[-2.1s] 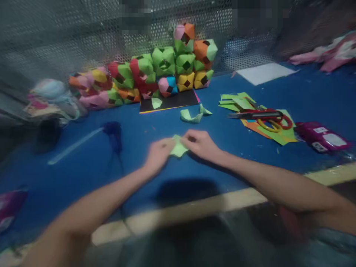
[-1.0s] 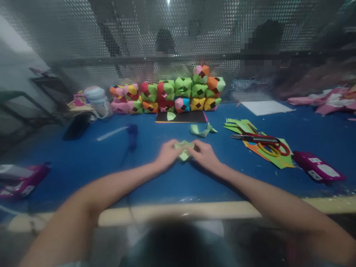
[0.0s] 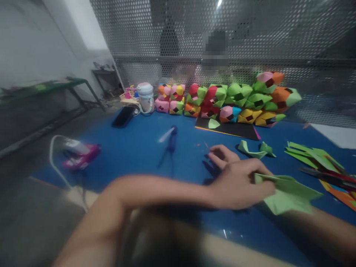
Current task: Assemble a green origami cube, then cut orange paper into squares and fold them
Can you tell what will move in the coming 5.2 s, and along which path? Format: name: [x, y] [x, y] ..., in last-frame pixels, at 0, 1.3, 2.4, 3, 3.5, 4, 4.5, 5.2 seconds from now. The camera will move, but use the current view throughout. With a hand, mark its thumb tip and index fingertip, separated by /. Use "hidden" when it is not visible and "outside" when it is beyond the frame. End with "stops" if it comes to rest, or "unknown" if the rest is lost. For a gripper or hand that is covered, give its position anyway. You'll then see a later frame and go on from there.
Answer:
light green origami module: [288, 194] [198, 147] [200, 150] stops
blue hot glue gun: [172, 137] [227, 149] [219, 154] [220, 155] [218, 155] [222, 155] stops
left hand: [269, 185]/[267, 183] [193, 146]/[192, 145] [199, 148]/[199, 147] stops
right hand: [201, 154]/[203, 152] [223, 161]/[220, 161] [217, 161]/[218, 165] [218, 162]/[218, 165] [217, 162]/[217, 165] [216, 160]/[219, 165] stops

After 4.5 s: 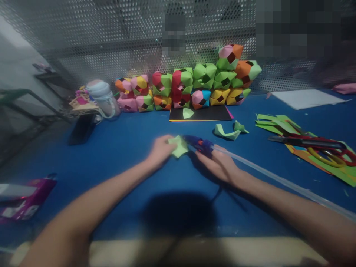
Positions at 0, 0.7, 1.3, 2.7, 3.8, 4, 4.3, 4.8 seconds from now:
light green origami module: [179, 147] [179, 147] [179, 147] [179, 147] [193, 171] [194, 170] stops
blue hot glue gun: [200, 145] [200, 145] [198, 145] [204, 139] stops
left hand: [176, 146]/[177, 144] [176, 147]/[177, 145] [176, 146]/[177, 145] [179, 149]/[177, 145] [196, 167]/[190, 165] [194, 163]/[191, 161] [191, 159]/[189, 162] [191, 159]/[190, 160]
right hand: [196, 151]/[197, 156] [196, 153]/[199, 157] [195, 154]/[198, 157] [202, 145]/[207, 151] [197, 161]/[197, 165] [198, 159]/[197, 164] [198, 158]/[196, 161] [204, 159]/[197, 164]

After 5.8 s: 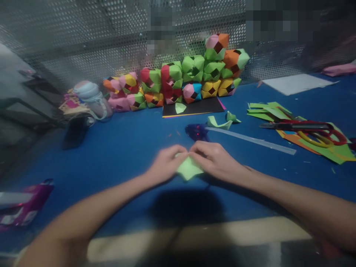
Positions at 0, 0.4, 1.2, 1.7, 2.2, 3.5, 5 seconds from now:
light green origami module: [189, 168] [183, 156] [186, 162] [184, 156] [180, 150] [174, 146] [175, 146]
blue hot glue gun: [197, 132] [197, 132] [197, 132] [197, 132] [197, 132] [192, 145] [193, 144]
left hand: [187, 154]/[187, 160] [179, 151]/[178, 153] [188, 154]/[189, 156] [182, 147]/[186, 146] [180, 147]/[182, 144] [174, 142]/[176, 141] [174, 143]/[177, 140]
right hand: [191, 153]/[192, 161] [188, 149]/[187, 154] [189, 153]/[192, 158] [192, 150]/[193, 156] [196, 148]/[201, 158] [191, 151]/[193, 151] [193, 150]/[195, 148]

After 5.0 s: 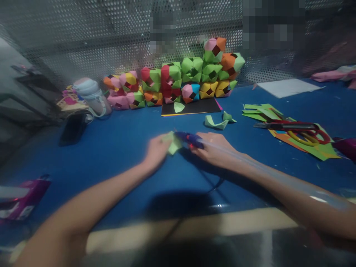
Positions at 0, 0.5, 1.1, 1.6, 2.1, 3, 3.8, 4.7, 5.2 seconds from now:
light green origami module: [173, 143] [175, 144] [183, 155] [184, 156] [185, 159] [185, 159] [185, 157] [178, 146] [174, 142]
blue hot glue gun: [191, 140] [199, 129] [198, 129] [198, 129] [198, 129] [198, 129] [198, 129] [199, 132] [198, 128]
left hand: [172, 140]/[175, 138] [175, 142]/[175, 138] [185, 150]/[180, 149] [182, 148]/[181, 149] [183, 149]/[182, 150] [181, 150]/[180, 151] [184, 151]/[178, 152] [177, 143]/[177, 142] [172, 139]/[172, 139]
right hand: [190, 147]/[193, 146] [195, 134]/[203, 140] [188, 148]/[189, 149] [190, 151]/[186, 148] [192, 150]/[186, 152] [188, 148]/[189, 155] [188, 148]/[191, 155] [205, 145]/[230, 147] [196, 135]/[195, 138]

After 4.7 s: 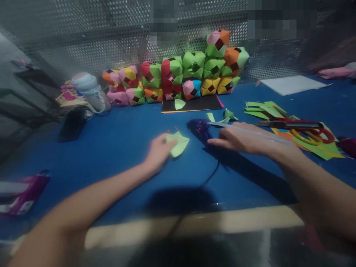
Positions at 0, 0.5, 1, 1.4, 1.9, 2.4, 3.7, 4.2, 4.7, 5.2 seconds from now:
light green origami module: [178, 144] [174, 140] [171, 140] [171, 141] [171, 139] [176, 143] [184, 155] [183, 150] [182, 147] [182, 150]
blue hot glue gun: [199, 129] [198, 126] [192, 138] [190, 138] [196, 132] [198, 128] stops
left hand: [177, 140]/[177, 140] [172, 137]/[172, 136] [170, 136]/[170, 137] [170, 137]/[169, 139] [168, 136]/[168, 137] [177, 141]/[173, 141] [182, 146]/[182, 148] [178, 143]/[178, 145] [178, 143]/[177, 145] [181, 145]/[181, 144]
right hand: [206, 143]/[231, 145] [196, 133]/[195, 135] [191, 143]/[193, 144] [191, 145]/[194, 145] [192, 139]/[194, 140] [197, 138]/[214, 146] [189, 146]/[188, 149] [188, 143]/[186, 143] [187, 144]/[187, 146] [187, 145]/[188, 151]

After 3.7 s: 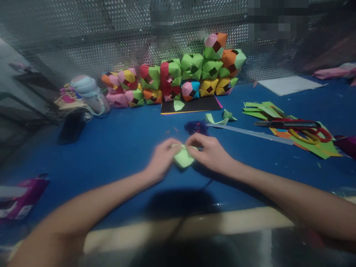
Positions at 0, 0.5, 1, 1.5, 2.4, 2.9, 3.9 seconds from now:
light green origami module: [184, 156] [182, 151] [181, 148] [181, 152] [177, 144] [199, 201] [105, 200]
blue hot glue gun: [196, 128] [196, 128] [196, 128] [196, 128] [196, 128] [199, 131] [127, 127]
left hand: [182, 148]/[182, 149] [178, 144]/[178, 146] [178, 145]/[177, 146] [181, 146]/[180, 145] [176, 139]/[177, 140] [210, 193]/[208, 195] [107, 190]/[108, 195]
right hand: [188, 147]/[188, 150] [188, 145]/[186, 144] [186, 145]/[187, 147] [187, 146]/[188, 152] [196, 150]/[201, 156] [199, 137]/[206, 142] [119, 132]/[128, 139]

